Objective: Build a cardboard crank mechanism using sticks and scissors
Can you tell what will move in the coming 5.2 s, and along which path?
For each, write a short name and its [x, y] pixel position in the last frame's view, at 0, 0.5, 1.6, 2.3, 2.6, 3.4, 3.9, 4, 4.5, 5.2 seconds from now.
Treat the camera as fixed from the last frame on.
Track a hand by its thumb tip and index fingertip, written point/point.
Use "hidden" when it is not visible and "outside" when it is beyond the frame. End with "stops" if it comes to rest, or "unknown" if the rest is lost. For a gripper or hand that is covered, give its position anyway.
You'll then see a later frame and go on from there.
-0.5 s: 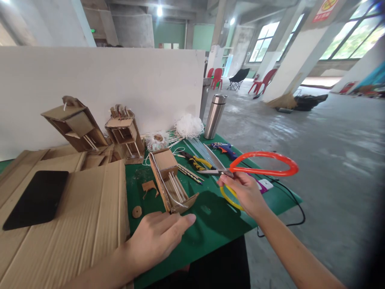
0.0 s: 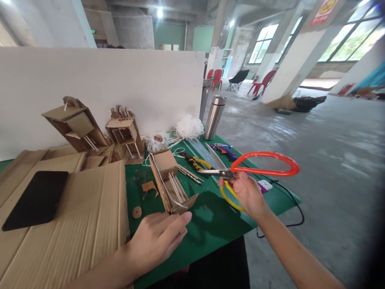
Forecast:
scissors with red and yellow handles: [233, 175] [229, 178] [242, 173] [224, 188] [224, 186] [203, 185] [202, 188] [199, 190] stops
cardboard box mechanism with sticks: [170, 183] [170, 183] [170, 183] [170, 183] [170, 183] [164, 182] stops
left hand: [181, 228]/[190, 218] [182, 230]/[189, 222] outside/[225, 287] outside/[221, 285] outside [175, 228]/[178, 205] [166, 227]/[172, 224] [167, 228]/[175, 221] [172, 227]/[175, 220] [175, 228]/[175, 221]
right hand: [240, 171]/[225, 175] [228, 177]/[226, 179] [264, 163]/[240, 163] [220, 188]/[212, 165] [217, 186]/[210, 165] [204, 184]/[190, 174] [204, 188]/[187, 170] [199, 188]/[183, 172] [176, 224]/[174, 235] [177, 220]/[177, 234]

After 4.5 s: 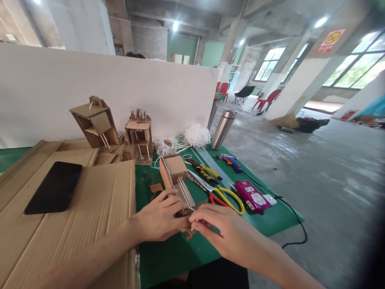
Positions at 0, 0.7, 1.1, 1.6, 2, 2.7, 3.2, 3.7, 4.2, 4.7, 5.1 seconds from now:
left hand: [187, 226]/[189, 221] [188, 227]/[188, 221] [192, 233]/[188, 220] stops
right hand: [195, 222]/[191, 232] [195, 219]/[194, 233] [193, 224]/[193, 235] [196, 221]/[193, 234] [191, 226]/[194, 239] [201, 227]/[190, 229] [192, 223]/[198, 238] [193, 225]/[189, 230] [197, 226]/[187, 236] [196, 224]/[192, 233] [199, 226]/[192, 227]

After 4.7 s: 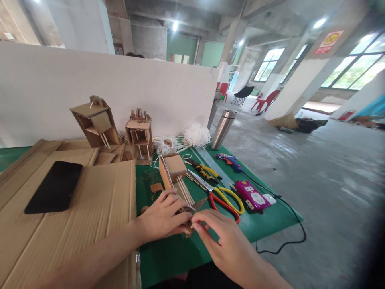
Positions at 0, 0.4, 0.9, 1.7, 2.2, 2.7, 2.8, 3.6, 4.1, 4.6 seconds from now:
cardboard box mechanism with sticks: [178, 185] [178, 185] [179, 186] [179, 186] [179, 180] [180, 171] [178, 168] [179, 191] stops
left hand: [193, 232]/[189, 217] [192, 232]/[189, 218] [189, 231]/[191, 218] [187, 233]/[193, 218] [176, 209]/[187, 205] [176, 188]/[167, 190] [176, 182]/[163, 184] [159, 166]/[159, 153] [164, 172]/[166, 172] [163, 170]/[168, 172]
right hand: [197, 223]/[193, 232] [200, 225]/[193, 226] [191, 230]/[188, 239] [191, 230]/[183, 236] [199, 230]/[195, 214] [205, 210]/[210, 192] [198, 200]/[204, 175] [194, 174]/[190, 159] [196, 172]/[191, 161] [198, 171]/[195, 157]

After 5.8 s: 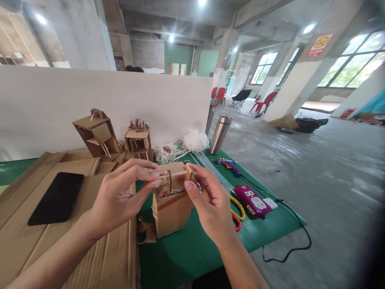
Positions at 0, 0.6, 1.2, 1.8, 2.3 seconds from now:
cardboard box mechanism with sticks: [173, 201] [173, 201] [173, 201] [187, 172] [188, 177]
left hand: [155, 181]/[155, 182] [157, 180]/[157, 182] [157, 180]/[159, 180] [157, 187]/[160, 183] [166, 209]/[171, 185]
right hand: [187, 181]/[187, 165] [188, 183]/[188, 163] [189, 182]/[187, 160] [195, 183]/[171, 169] [193, 184]/[169, 174]

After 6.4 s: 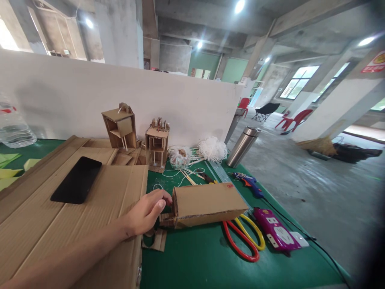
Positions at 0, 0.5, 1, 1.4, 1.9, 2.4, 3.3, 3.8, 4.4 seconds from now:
cardboard box mechanism with sticks: [206, 205] [206, 205] [206, 205] [202, 196] [200, 192] [202, 198] [208, 197] [205, 190] [198, 186]
left hand: [166, 199]/[172, 206] [165, 199]/[171, 206] [160, 220]/[168, 211] [149, 225]/[156, 215] [148, 219]/[155, 213] [163, 205]/[169, 204] [166, 208]/[168, 209] [165, 196]/[166, 200] [162, 192]/[160, 196]

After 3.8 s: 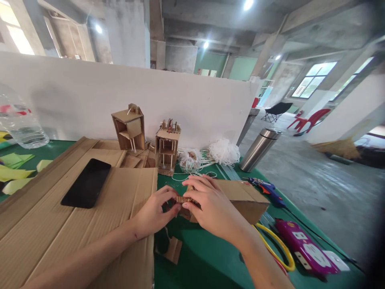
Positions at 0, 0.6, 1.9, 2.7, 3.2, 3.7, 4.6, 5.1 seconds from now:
cardboard box mechanism with sticks: [227, 201] [218, 195] [222, 192] [218, 192] [221, 192] stops
left hand: [179, 204]/[180, 208] [176, 199]/[173, 203] [168, 198]/[178, 193] [170, 201]/[182, 199] [169, 202]/[181, 194] [172, 199]/[173, 187] [177, 195]/[176, 200] [174, 194]/[172, 203]
right hand: [186, 201]/[183, 203] [181, 193]/[176, 195] [185, 188]/[180, 186] [185, 190]/[179, 188] [186, 187]/[181, 185] stops

